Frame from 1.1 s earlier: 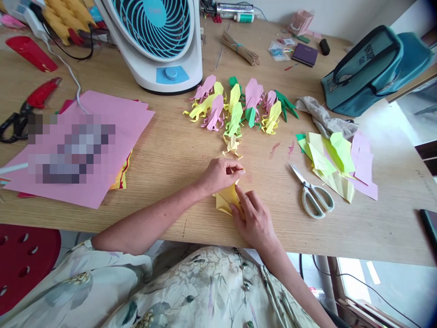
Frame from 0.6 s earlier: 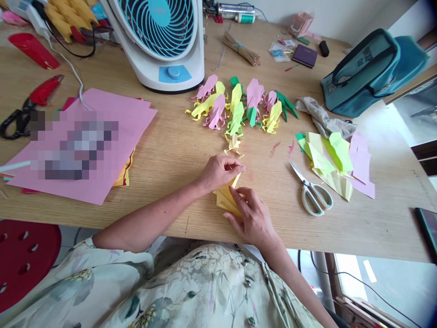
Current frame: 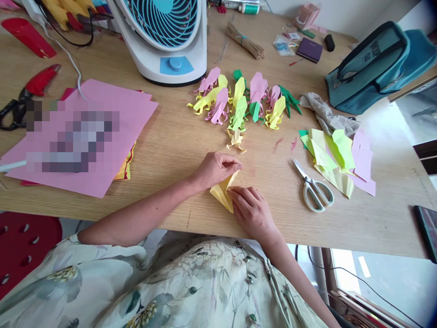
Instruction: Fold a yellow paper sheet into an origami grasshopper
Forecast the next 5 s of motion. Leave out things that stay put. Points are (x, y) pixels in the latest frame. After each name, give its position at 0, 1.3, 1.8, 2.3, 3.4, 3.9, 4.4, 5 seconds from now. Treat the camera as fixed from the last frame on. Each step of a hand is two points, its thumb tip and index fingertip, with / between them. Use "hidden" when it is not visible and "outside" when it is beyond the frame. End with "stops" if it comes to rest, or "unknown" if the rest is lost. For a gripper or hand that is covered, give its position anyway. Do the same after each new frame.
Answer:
partly folded yellow origami paper: (225, 192) (212, 202) (216, 206) (219, 205) (224, 200) stops
left hand: (243, 167)/(244, 170) (240, 185)/(231, 184) (233, 187)/(238, 183) (235, 186)/(240, 178) (235, 187)/(238, 178) (218, 210)/(229, 201) (224, 214)/(228, 194) (219, 210)/(225, 200)
right hand: (234, 202)/(225, 194) (239, 183)/(238, 185) (244, 181)/(243, 186) (239, 184)/(239, 184) (245, 183)/(244, 184) (234, 184)/(231, 186) (232, 184)/(229, 185) (236, 209)/(227, 209)

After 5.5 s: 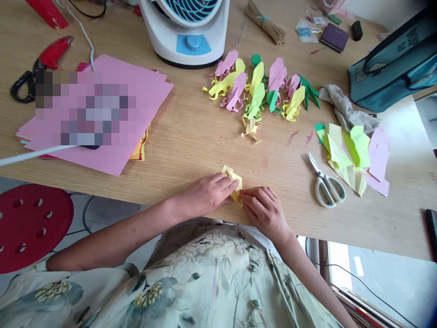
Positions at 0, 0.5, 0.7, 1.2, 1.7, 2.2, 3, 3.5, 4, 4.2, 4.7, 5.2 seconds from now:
left hand: (232, 197)/(242, 184) (231, 197)/(243, 185) (232, 197)/(244, 186) (231, 197)/(243, 185) (228, 196)/(243, 184) (224, 195)/(243, 185) (226, 192)/(245, 187) (226, 192)/(244, 187) (219, 199)/(245, 188) (208, 206)/(225, 188) (207, 195)/(213, 181) (204, 190)/(206, 181)
right hand: (245, 201)/(238, 202) (246, 206)/(238, 204) (246, 206)/(238, 204) (247, 206)/(238, 202) (246, 208)/(237, 200) (249, 214)/(237, 203) (249, 215)/(236, 204) (249, 217)/(235, 207) (249, 219)/(235, 206) (242, 222)/(234, 207) stops

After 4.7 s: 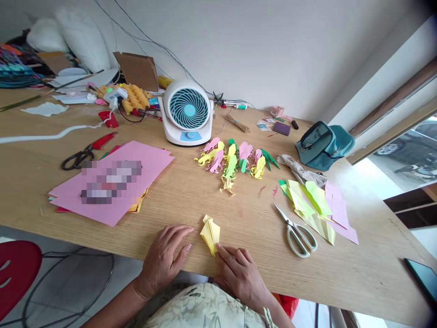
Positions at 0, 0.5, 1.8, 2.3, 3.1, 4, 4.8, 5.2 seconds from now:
partly folded yellow origami paper: (210, 234) (211, 233) (213, 234) (216, 232) (231, 231) (229, 226) stops
left hand: (187, 245)/(194, 231) (186, 240)/(189, 231) (186, 240)/(189, 233) (187, 241)/(189, 234) (212, 255)/(225, 247) (216, 254)/(225, 242) (224, 250)/(228, 238) (225, 256)/(230, 237)
right hand: (217, 276)/(214, 257) (218, 274)/(216, 255) (217, 287)/(216, 257) (215, 282)/(217, 253) (226, 261)/(224, 244) (234, 250)/(233, 231) (237, 250)/(241, 227) (234, 251)/(235, 230)

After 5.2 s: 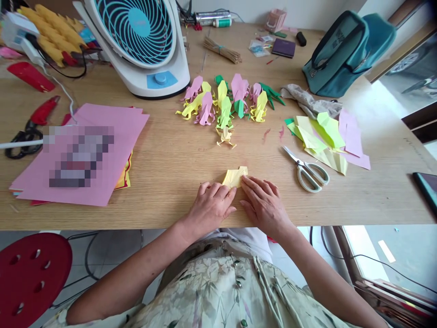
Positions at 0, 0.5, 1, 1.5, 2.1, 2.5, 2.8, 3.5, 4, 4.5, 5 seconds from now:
partly folded yellow origami paper: (235, 178) (235, 180) (235, 181) (238, 185) (240, 184) (238, 185) (234, 143) (232, 160) (232, 161) (234, 164) (237, 166)
left hand: (234, 207)/(236, 189) (225, 208)/(228, 194) (224, 185)/(224, 182) (227, 181)/(229, 183) (224, 187)/(226, 189) (229, 184)/(229, 180) (235, 155)/(226, 158) (241, 165)/(237, 161) (239, 166)/(236, 166) (241, 164)/(234, 169) (242, 170)/(236, 171)
right hand: (242, 201)/(240, 182) (241, 209)/(239, 188) (239, 209)/(237, 193) (246, 179)/(235, 179) (245, 177)/(241, 175) (241, 179)/(242, 178) (251, 139)/(246, 138) (235, 156)/(240, 161) (234, 158)/(237, 163) (235, 157)/(239, 165) (240, 154)/(249, 164)

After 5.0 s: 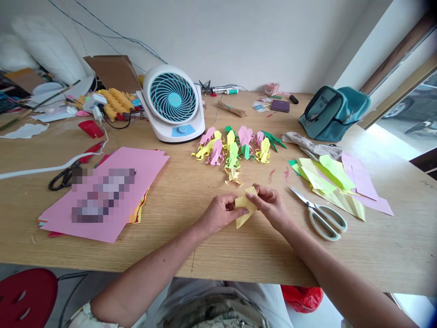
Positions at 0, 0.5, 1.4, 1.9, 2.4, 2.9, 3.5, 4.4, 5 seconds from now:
partly folded yellow origami paper: (245, 206) (252, 198) (254, 196) (251, 199) (245, 195) (244, 198) (247, 197) (231, 205) (232, 203)
left hand: (251, 211)/(244, 211) (250, 217)/(238, 219) (245, 212)/(235, 217) (247, 208)/(241, 211) (242, 202)/(238, 196) (234, 197)/(240, 181) (233, 206)/(247, 189) (232, 193)/(224, 193) (230, 197)/(229, 193)
right hand: (247, 195)/(257, 205) (255, 187)/(259, 197) (259, 184)/(265, 195) (256, 187)/(261, 196) (248, 196)/(249, 198) (251, 193)/(252, 194) (251, 189)/(255, 193) (236, 207)/(237, 203) (238, 208)/(244, 212)

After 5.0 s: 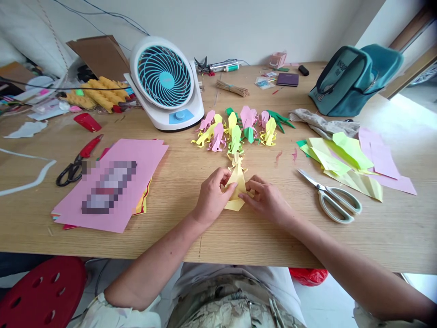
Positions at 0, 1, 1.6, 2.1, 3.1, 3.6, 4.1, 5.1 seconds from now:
partly folded yellow origami paper: (236, 190) (244, 200) (245, 204) (246, 202) (248, 200) (247, 200) (254, 203) (258, 202)
left hand: (233, 184)/(232, 180) (238, 193)/(248, 177) (236, 196)/(241, 198) (236, 197)/(240, 200) (236, 199)/(239, 198) (235, 198)/(241, 198) (246, 200)/(249, 198) (245, 184)/(236, 183)
right hand: (242, 195)/(249, 199) (250, 188)/(241, 181) (251, 189)/(248, 192) (255, 188)/(247, 174) (253, 183)/(256, 186) (251, 180)/(255, 180) (251, 177)/(255, 180) (245, 188)/(243, 177)

